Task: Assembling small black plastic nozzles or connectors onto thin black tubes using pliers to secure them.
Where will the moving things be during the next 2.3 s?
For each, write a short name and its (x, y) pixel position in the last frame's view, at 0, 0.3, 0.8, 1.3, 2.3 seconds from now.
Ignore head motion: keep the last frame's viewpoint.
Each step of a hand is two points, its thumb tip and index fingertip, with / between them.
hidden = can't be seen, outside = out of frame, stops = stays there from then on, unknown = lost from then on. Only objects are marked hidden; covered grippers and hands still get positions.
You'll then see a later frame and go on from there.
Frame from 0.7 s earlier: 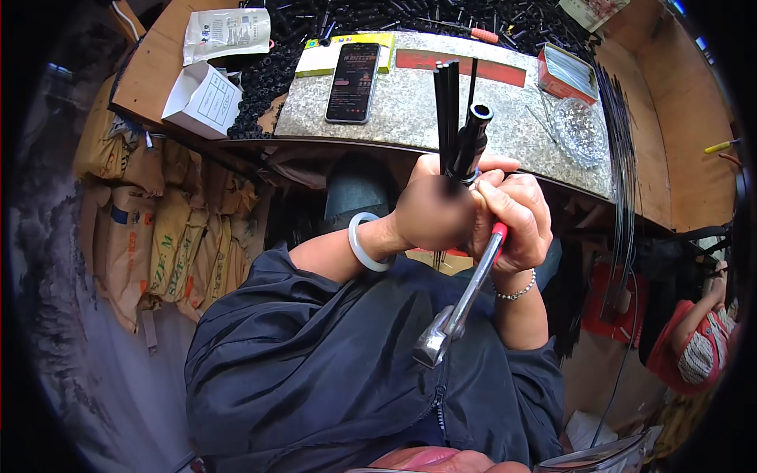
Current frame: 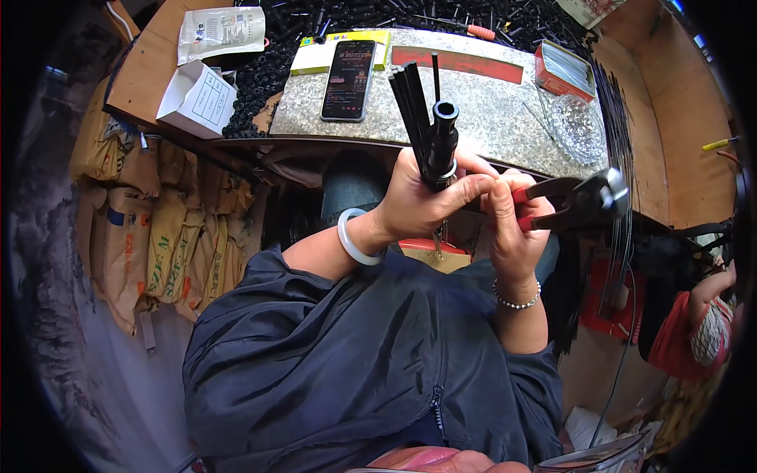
bundle of thin black rods around a black tube: (434, 151) (431, 137) (452, 151) stops
red-handled metal pliers: (564, 203) (531, 180) (496, 227) (503, 232) (497, 282)
left hand: (483, 184)/(489, 175) (479, 165)/(476, 167) (477, 177)/(480, 175) (474, 181)/(478, 177) (490, 176)/(493, 174)
right hand: (497, 184)/(490, 189) (510, 214)/(489, 183) (505, 258)/(484, 233) (504, 256)/(493, 262) (477, 198)/(495, 183)

